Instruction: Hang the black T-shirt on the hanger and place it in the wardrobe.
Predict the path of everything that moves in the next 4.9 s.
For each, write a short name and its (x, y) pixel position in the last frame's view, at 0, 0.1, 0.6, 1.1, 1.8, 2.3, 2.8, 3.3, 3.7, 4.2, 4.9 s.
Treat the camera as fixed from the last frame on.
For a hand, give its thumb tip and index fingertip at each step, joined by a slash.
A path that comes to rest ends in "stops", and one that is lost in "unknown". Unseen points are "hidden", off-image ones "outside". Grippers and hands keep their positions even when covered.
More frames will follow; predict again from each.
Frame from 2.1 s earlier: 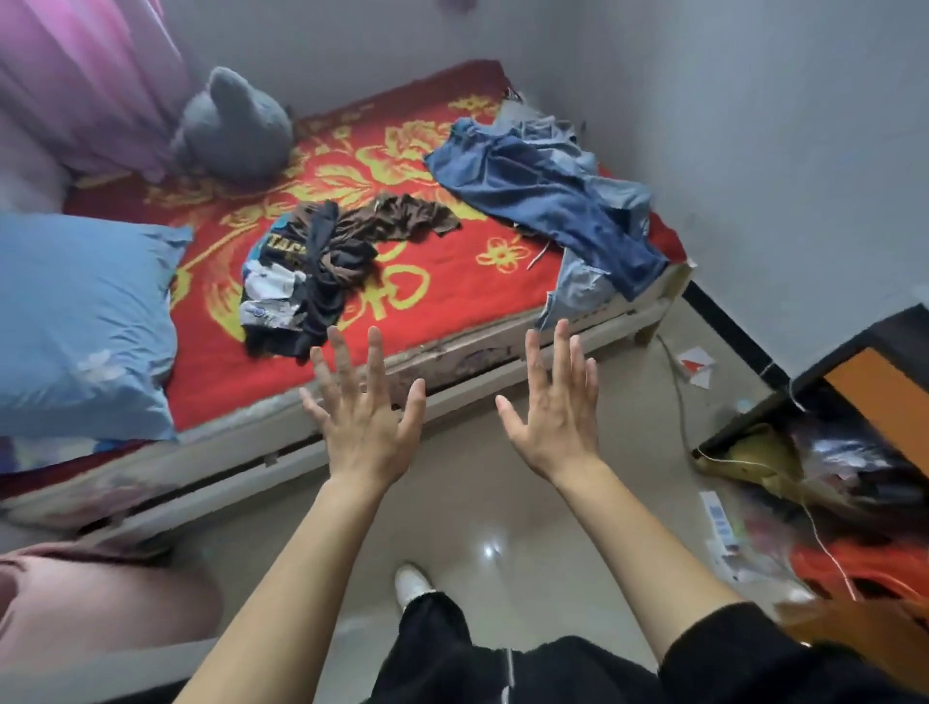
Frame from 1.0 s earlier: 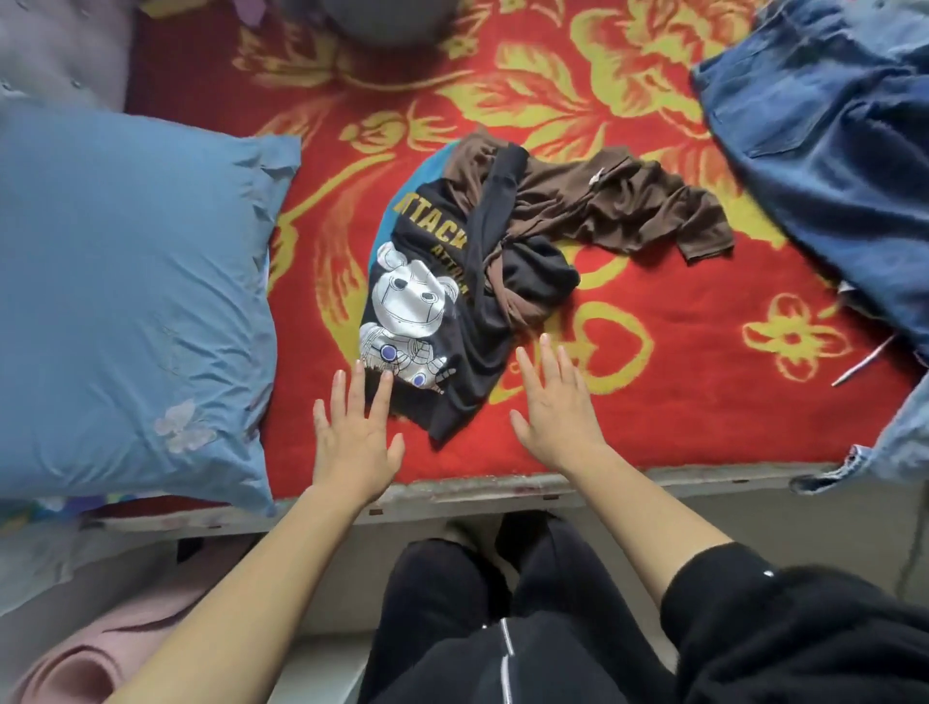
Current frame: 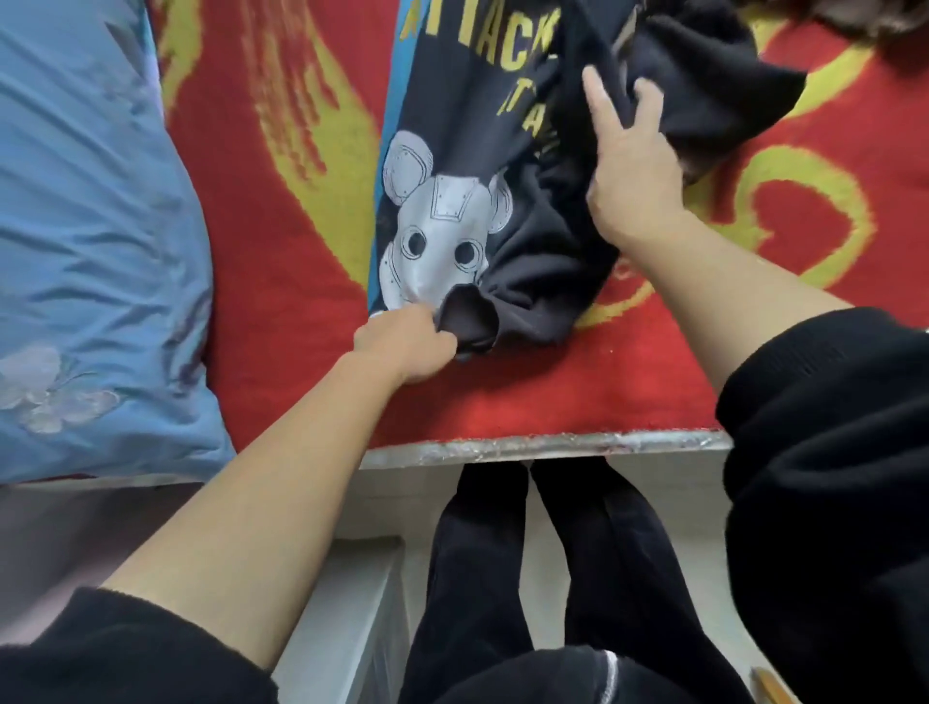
black T-shirt with teal sleeve: (501, 174) (506, 189) (593, 241) (543, 307) (564, 432) (605, 401) outside outside outside outside hidden
left hand: (441, 338)/(425, 335) (492, 361)/(453, 373) (494, 248)/(508, 190) (490, 338)/(457, 370) (571, 415)/(596, 417) unknown
right hand: (610, 174)/(595, 76) (629, 184)/(626, 108) (757, 338)/(812, 285) (578, 294)/(590, 216) outside/(704, 688) unknown

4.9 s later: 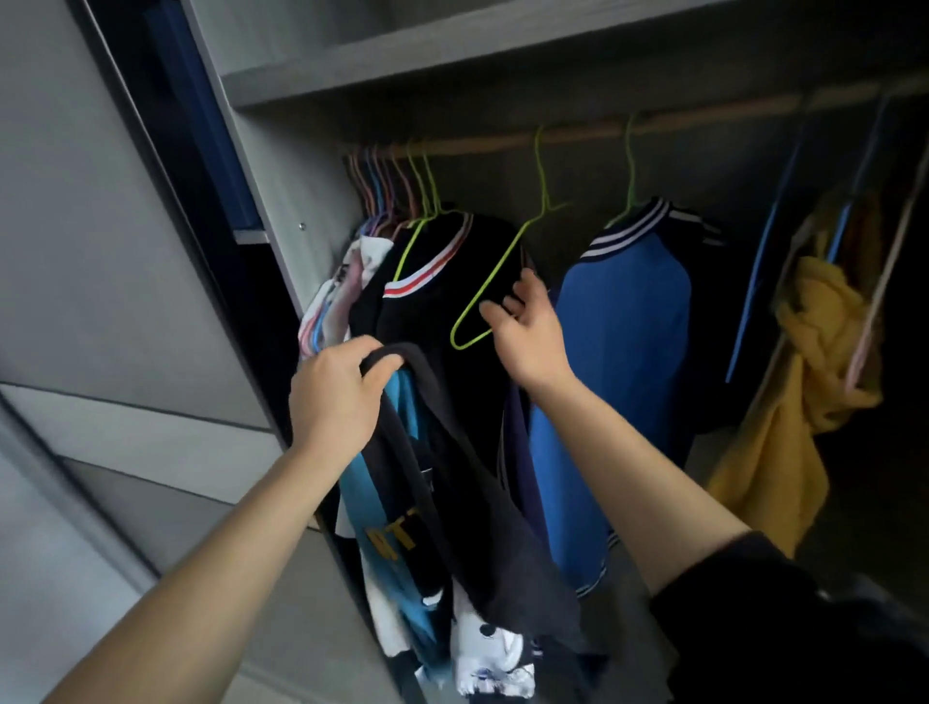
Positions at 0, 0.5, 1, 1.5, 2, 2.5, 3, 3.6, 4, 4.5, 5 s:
black T-shirt with teal sleeve: (443, 530) (422, 472) (405, 512) (472, 623) (528, 690) (490, 637) (511, 684) (529, 581) (527, 594) (537, 608) (539, 610)
lime green hanger: (511, 261) (500, 225) (468, 490) (523, 579) (583, 685) outside outside (662, 550) (597, 477) (582, 466) (551, 479)
left hand: (395, 350)/(390, 363) (412, 318)/(407, 332) (472, 407)/(461, 404) (465, 506)/(483, 497) (533, 537)/(525, 546) (543, 533)/(547, 520) (568, 553)/(605, 552) (618, 432)/(582, 456) (556, 394)/(531, 424) (555, 399)/(542, 424) (577, 423)/(545, 451)
right hand: (483, 305)/(522, 273) (502, 239)/(496, 228) (457, 475)/(495, 462) (559, 603)/(555, 608) (627, 658)/(618, 676) outside (624, 614)/(577, 642) (533, 641)/(580, 593) (748, 691)/(768, 702) (794, 649)/(753, 660) (727, 656)/(750, 621)

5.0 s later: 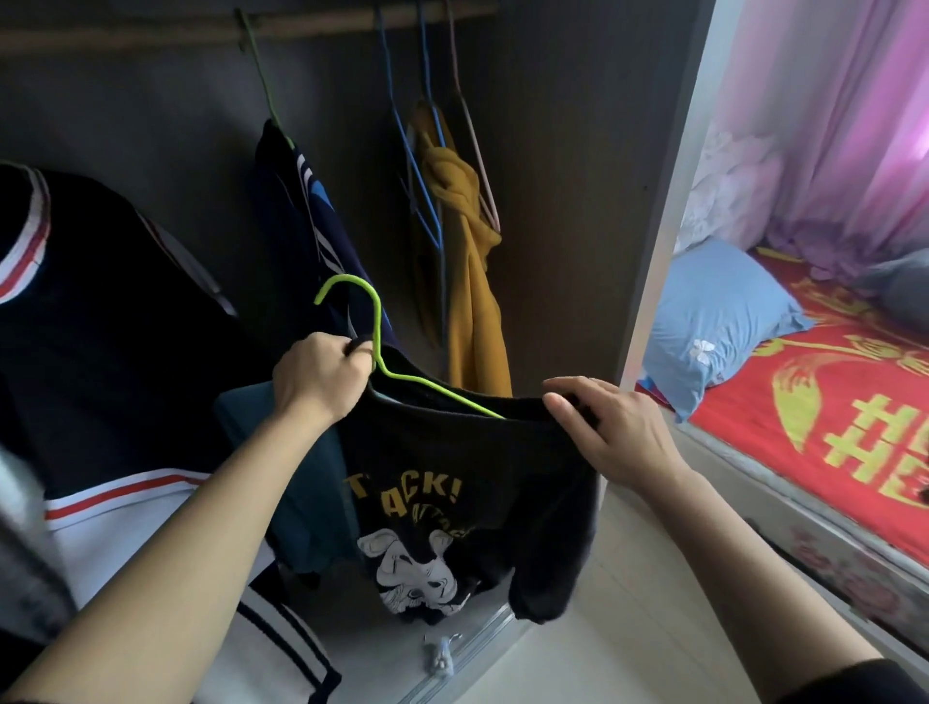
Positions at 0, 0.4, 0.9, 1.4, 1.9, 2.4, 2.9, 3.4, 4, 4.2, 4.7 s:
black T-shirt with teal sleeve: (436, 494) (435, 510) (387, 535) (369, 514) (398, 511) (405, 514) (421, 536) (435, 547) (462, 578) (448, 516) (378, 328)
lime green hanger: (392, 377) (434, 385) (458, 387) (405, 392) (363, 380) (342, 381) (400, 408) (409, 380) (443, 404) (423, 350) (311, 110)
blue jacket with striped trim: (312, 240) (312, 240) (312, 240) (312, 240) (312, 240) (312, 240) (312, 240) (312, 240) (293, 300) (306, 300) (290, 295)
left hand: (362, 338)/(353, 377) (404, 343)/(387, 377) (338, 313)/(326, 346) (353, 310)/(360, 346) (303, 317)/(314, 350) (303, 328)/(302, 354) (348, 344)/(345, 373) (333, 383)/(351, 392) (337, 345)/(339, 312) (277, 361)/(291, 343) (283, 348)/(287, 326)
right hand: (555, 395)/(543, 378) (477, 384)/(481, 391) (505, 386)/(497, 391) (393, 471)/(404, 430) (508, 457)/(525, 469) (523, 460)/(534, 455) (451, 417)/(468, 419) (461, 391)/(476, 427) (511, 422)/(511, 458) (476, 360)/(473, 392) (352, 145)/(353, 172)

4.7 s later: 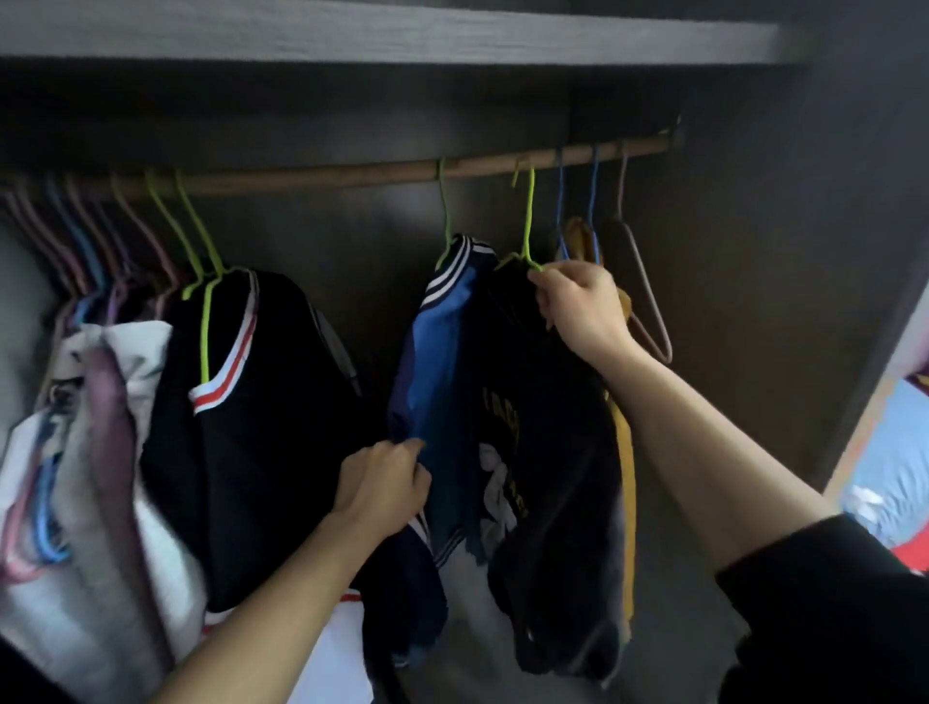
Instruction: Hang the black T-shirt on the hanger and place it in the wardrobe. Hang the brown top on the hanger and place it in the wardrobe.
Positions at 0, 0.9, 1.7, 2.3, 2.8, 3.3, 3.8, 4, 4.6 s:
black T-shirt with teal sleeve: (552, 472) (567, 461) (539, 428) stops
lime green hanger: (525, 254) (533, 236) (523, 249) stops
blue jacket with striped trim: (443, 406) (450, 451) (503, 479) stops
left hand: (423, 457)/(427, 432) (459, 455)/(468, 434) (501, 598)/(486, 547) outside outside outside outside outside outside
right hand: (536, 275)/(537, 302) (542, 273)/(541, 285) (633, 622)/(660, 566) outside unknown

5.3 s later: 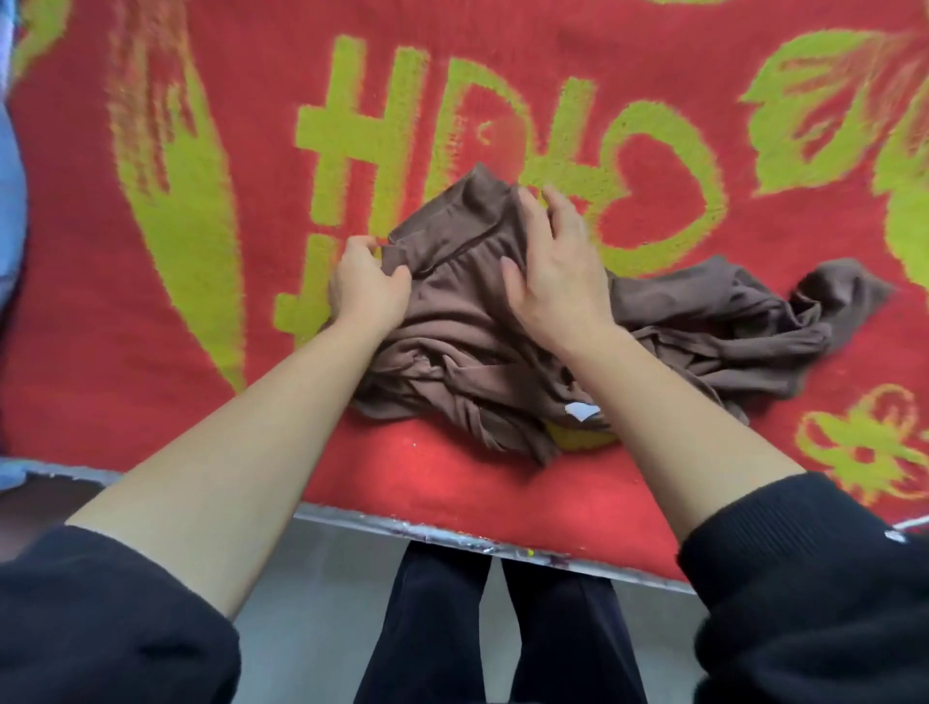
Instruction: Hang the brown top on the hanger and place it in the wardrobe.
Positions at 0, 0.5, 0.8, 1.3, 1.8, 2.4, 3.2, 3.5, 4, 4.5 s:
brown top: (508, 334) (593, 352) (574, 341) outside hidden hidden hidden hidden outside outside
left hand: (398, 266)/(373, 243) (385, 332)/(384, 309) (184, 301)/(188, 240) unknown
right hand: (510, 261)/(528, 205) (483, 349)/(503, 333) (450, 317)/(523, 313) unknown

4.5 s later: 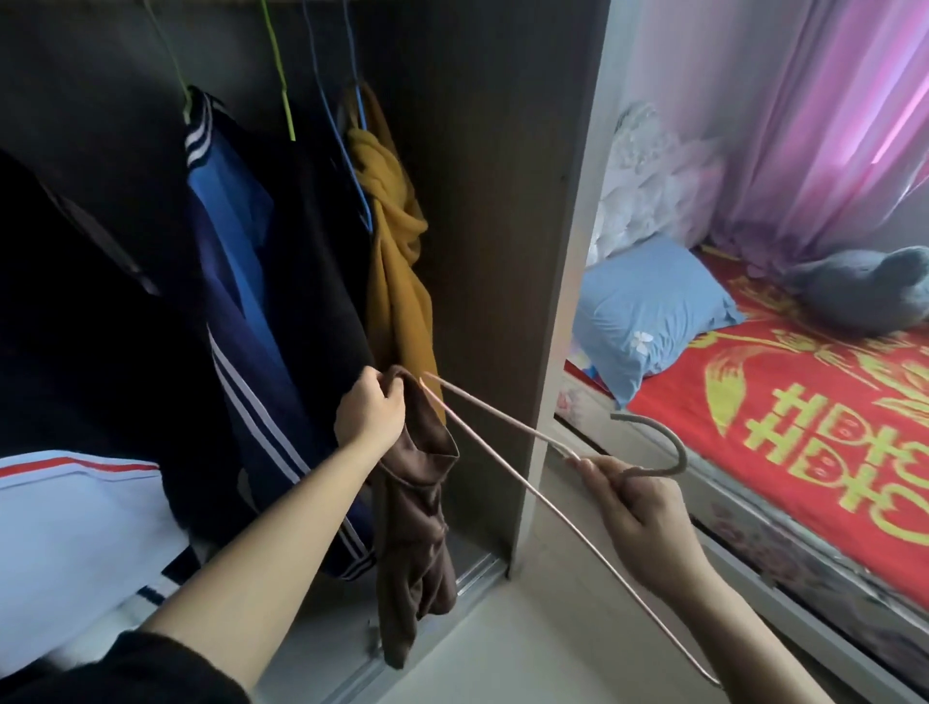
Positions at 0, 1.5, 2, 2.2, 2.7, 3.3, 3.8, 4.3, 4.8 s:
brown top: (414, 515) (527, 484) (520, 480) (538, 494) (485, 516) (522, 455) (503, 494) (506, 506) (533, 497)
pale pink hanger: (573, 486) (669, 379) (660, 378) (648, 381) (644, 430) (596, 397) (616, 393) (542, 397) (553, 388)
left hand: (396, 374)/(383, 377) (547, 316)/(534, 346) (523, 324)/(521, 356) (514, 334)/(513, 359) (476, 363)/(469, 378) (529, 338)/(531, 356) (531, 322)/(536, 344) (462, 339)/(454, 353) (454, 342)/(465, 356)
right hand: (589, 464)/(576, 488) (589, 437)/(607, 392) (532, 489)/(540, 465) (589, 447)/(594, 442) (642, 393)/(636, 398) (591, 400)/(575, 400) (515, 507)/(516, 459) (620, 508)/(629, 478) (705, 480)/(729, 426)

